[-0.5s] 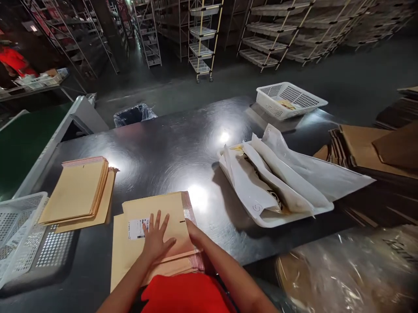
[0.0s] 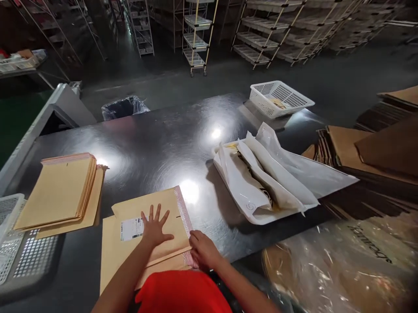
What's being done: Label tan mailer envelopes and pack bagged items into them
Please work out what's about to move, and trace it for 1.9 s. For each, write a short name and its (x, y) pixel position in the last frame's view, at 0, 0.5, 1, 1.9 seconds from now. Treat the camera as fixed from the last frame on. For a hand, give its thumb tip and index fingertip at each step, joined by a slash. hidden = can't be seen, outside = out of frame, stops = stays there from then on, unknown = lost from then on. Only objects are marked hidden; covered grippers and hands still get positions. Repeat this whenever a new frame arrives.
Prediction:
pink adhesive backing strip: (184, 213) (236, 183) (205, 204) (205, 204)
left hand: (174, 237)/(169, 211) (175, 238)/(168, 211) (177, 237)/(175, 216) (178, 238)/(175, 204)
right hand: (194, 252)/(189, 245) (256, 201)/(255, 205) (188, 218)/(189, 224) (189, 218)/(191, 224)

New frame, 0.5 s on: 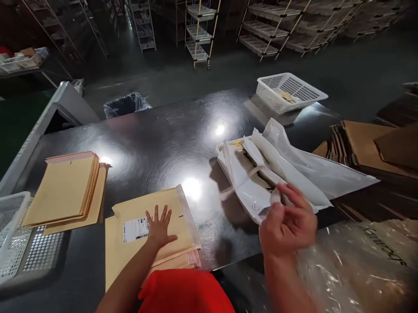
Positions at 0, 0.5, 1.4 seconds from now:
pink adhesive backing strip: (240, 183) (207, 202) (207, 202)
left hand: (177, 236)/(170, 210) (179, 235)/(178, 214) (180, 236)/(177, 203)
right hand: (263, 203)/(262, 207) (191, 217)/(191, 222) (191, 217)/(193, 222)

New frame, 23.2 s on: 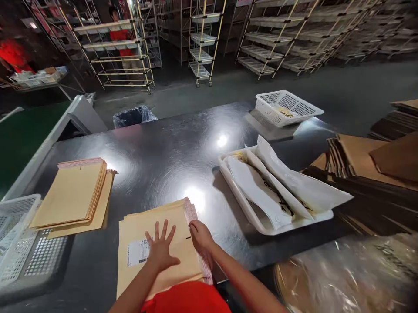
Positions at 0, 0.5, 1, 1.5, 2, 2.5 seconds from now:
tan mailer envelope with shipping label: (160, 252) (158, 255) (147, 251) stops
pink adhesive backing strip: (197, 239) (195, 237) (202, 238) (214, 239) stops
left hand: (178, 259)/(174, 224) (178, 259)/(182, 235) (174, 257)/(171, 231) (175, 247)/(174, 229) (175, 248)/(173, 228) (172, 250)/(169, 226)
right hand: (191, 225)/(188, 229) (208, 275)/(204, 275) unknown

